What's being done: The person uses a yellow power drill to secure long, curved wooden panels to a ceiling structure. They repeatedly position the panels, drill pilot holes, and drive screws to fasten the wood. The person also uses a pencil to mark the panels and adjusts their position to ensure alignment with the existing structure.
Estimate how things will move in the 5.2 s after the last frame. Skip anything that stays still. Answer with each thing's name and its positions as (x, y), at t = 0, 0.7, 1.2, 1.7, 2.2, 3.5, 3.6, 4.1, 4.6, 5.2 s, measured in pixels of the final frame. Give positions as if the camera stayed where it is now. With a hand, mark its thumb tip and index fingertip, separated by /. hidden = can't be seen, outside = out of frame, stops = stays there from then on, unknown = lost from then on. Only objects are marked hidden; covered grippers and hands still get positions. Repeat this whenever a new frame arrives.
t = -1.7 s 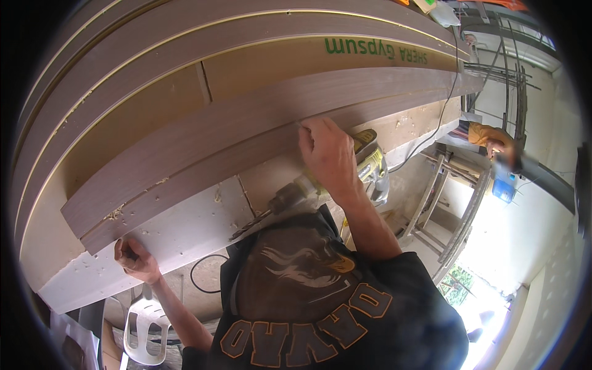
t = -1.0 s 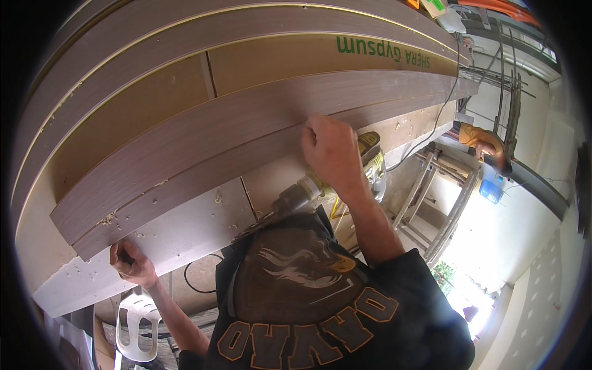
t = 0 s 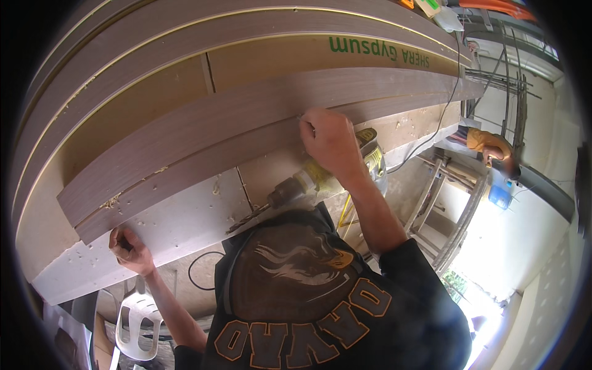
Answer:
small metal screw: (300, 116) (319, 121) (290, 143) (303, 119) (302, 116) (304, 116) (303, 116) (302, 115) (301, 117) (302, 121)
right hand: (306, 122)/(308, 123) (330, 123)/(329, 117) (301, 142)/(302, 136) (314, 123)/(316, 118) (310, 121)/(313, 115) (314, 119)/(316, 114) (313, 119)/(315, 114) (311, 118)/(313, 115) (309, 123)/(314, 123) (310, 124)/(314, 121)

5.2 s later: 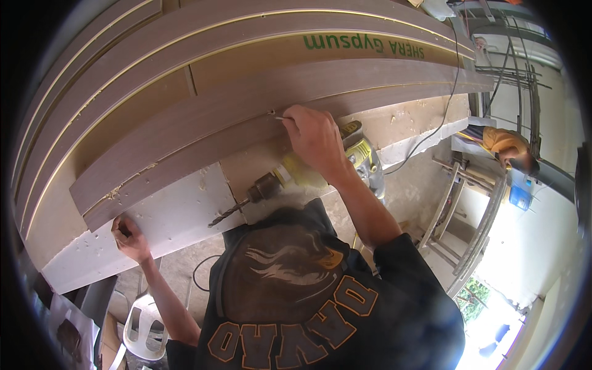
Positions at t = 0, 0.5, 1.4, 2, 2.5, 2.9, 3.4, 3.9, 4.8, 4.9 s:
yellow power drill: (308, 169) (308, 169) (308, 169) (308, 169) (330, 158) (324, 212) (195, 302) (145, 328) (138, 327) (134, 328)
small metal screw: (279, 117) (286, 116) (366, 124) hidden hidden hidden hidden hidden hidden hidden
left hand: (124, 219)/(119, 216) (126, 220)/(121, 217) (102, 221)/(83, 225) (157, 208)/(140, 194) (298, 193)/(284, 144) (271, 227)/(269, 187) (192, 293)/(130, 278) (142, 313)/(107, 307) (116, 303)/(91, 302) (115, 303)/(90, 303)
right hand: (287, 120)/(291, 117) (296, 117)/(297, 112) (369, 128)/(369, 120) (388, 126)/(388, 120) (351, 159)/(351, 146) (369, 235)/(346, 199) (318, 348)/(309, 282) outside outside outside

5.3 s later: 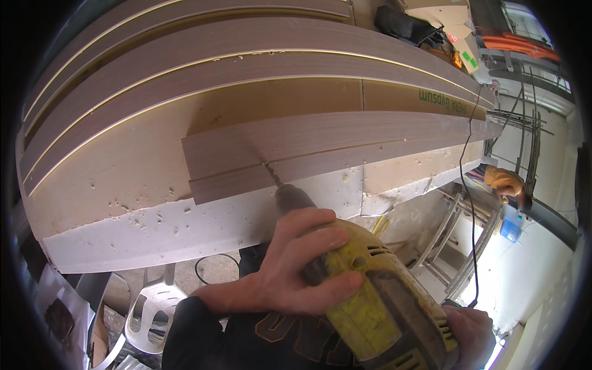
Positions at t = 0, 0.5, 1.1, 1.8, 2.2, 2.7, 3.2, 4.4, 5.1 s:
yellow power drill: (370, 293) (370, 293) (356, 291) (357, 285) (356, 286) (355, 288) (354, 288) (355, 283) (355, 283)
left hand: (349, 274)/(359, 277) (350, 275)/(361, 276) (329, 304)/(336, 299) (364, 331)/(393, 327) (360, 332)/(389, 327) (360, 332)/(387, 330) (360, 331)/(386, 332) (366, 326)/(386, 332) (367, 325)/(379, 337)
right hand: (422, 349)/(451, 317) (413, 349)/(447, 313) (412, 347)/(431, 325) (416, 363)/(435, 321) (422, 359)/(430, 325) (427, 356)/(432, 325) (432, 356)/(431, 327) stops

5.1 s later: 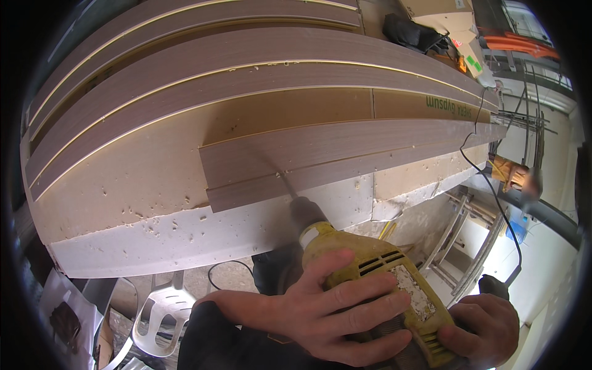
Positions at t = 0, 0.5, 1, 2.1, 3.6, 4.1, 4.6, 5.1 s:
yellow power drill: (372, 287) (371, 286) (371, 287) (371, 287) (397, 298) (373, 266) (348, 198) (347, 203)
left hand: (383, 325)/(395, 335) (382, 328)/(395, 334) (383, 323)/(400, 331) (386, 325)/(398, 334) (414, 351)/(447, 343) (392, 304)/(409, 260) (365, 209)/(364, 178) (335, 210)/(331, 188)
right hand: (443, 349)/(441, 326) (439, 354)/(440, 325) (443, 351)/(439, 326) (441, 348)/(440, 326) (441, 358)/(460, 333) (405, 296)/(412, 256) (370, 206)/(375, 190) (438, 144)/(441, 145)

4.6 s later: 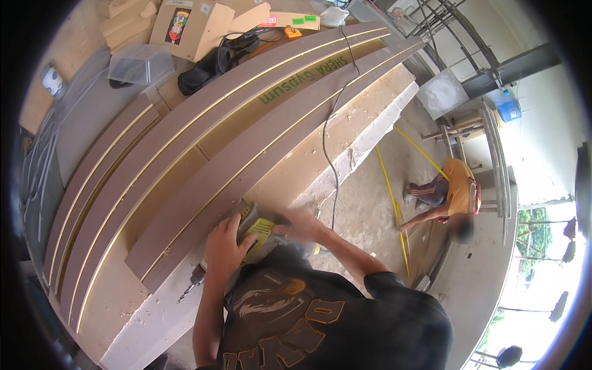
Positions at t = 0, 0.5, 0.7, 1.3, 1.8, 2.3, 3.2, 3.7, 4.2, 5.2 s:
yellow power drill: (254, 235) (239, 243) (238, 241) (238, 241) (238, 241) (238, 241) (238, 241) (250, 229) (264, 301) (212, 301)
small metal screw: hidden hidden hidden hidden (172, 247) (173, 248) (242, 179) hidden hidden hidden
left hand: (254, 239)/(237, 214) (220, 256)/(202, 243) (165, 283)/(150, 278) (136, 282)/(124, 278) (142, 275)/(136, 274) (142, 275)/(136, 274) (140, 284)/(133, 284) (242, 264)/(216, 235) (205, 309)/(187, 303) (177, 291)/(155, 278)
right hand: (274, 230)/(275, 212) (334, 116)/(341, 114) (337, 120)/(341, 116) (290, 135)/(283, 125) (178, 246)/(174, 243) (176, 247)/(173, 244) (247, 179)/(248, 173) (281, 221)/(286, 202) (369, 318)/(369, 283) (282, 333)/(307, 333)

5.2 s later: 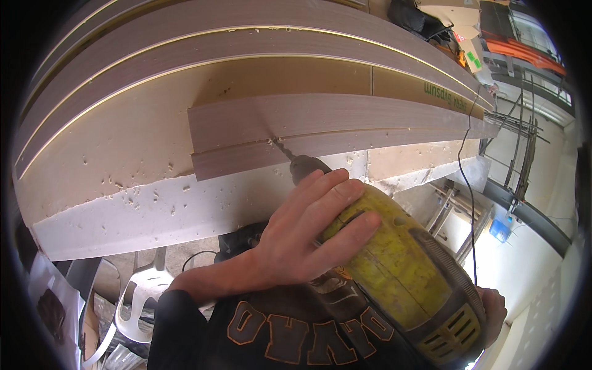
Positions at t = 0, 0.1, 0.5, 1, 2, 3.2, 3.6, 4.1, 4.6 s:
yellow power drill: (393, 259) (391, 257) (375, 265) (373, 265) (372, 265) (319, 185) (311, 191) stops
small metal screw: hidden hidden hidden hidden hidden hidden (396, 145) (292, 146) (276, 140)
left hand: (351, 230)/(372, 213) (343, 225)/(362, 206) (368, 305)/(396, 279) (370, 295)/(389, 284) (371, 289)/(390, 287) (325, 207)/(309, 164) (283, 190)/(273, 167) (208, 107)/(189, 93) (209, 107)/(192, 93)
right hand: (464, 299)/(470, 301) (464, 299)/(473, 301) (433, 343)/(444, 314) (430, 356)/(454, 319) (447, 338)/(443, 303) (398, 145)/(400, 141) (401, 147)/(403, 144) (304, 149)/(303, 142) (288, 141)/(287, 137)

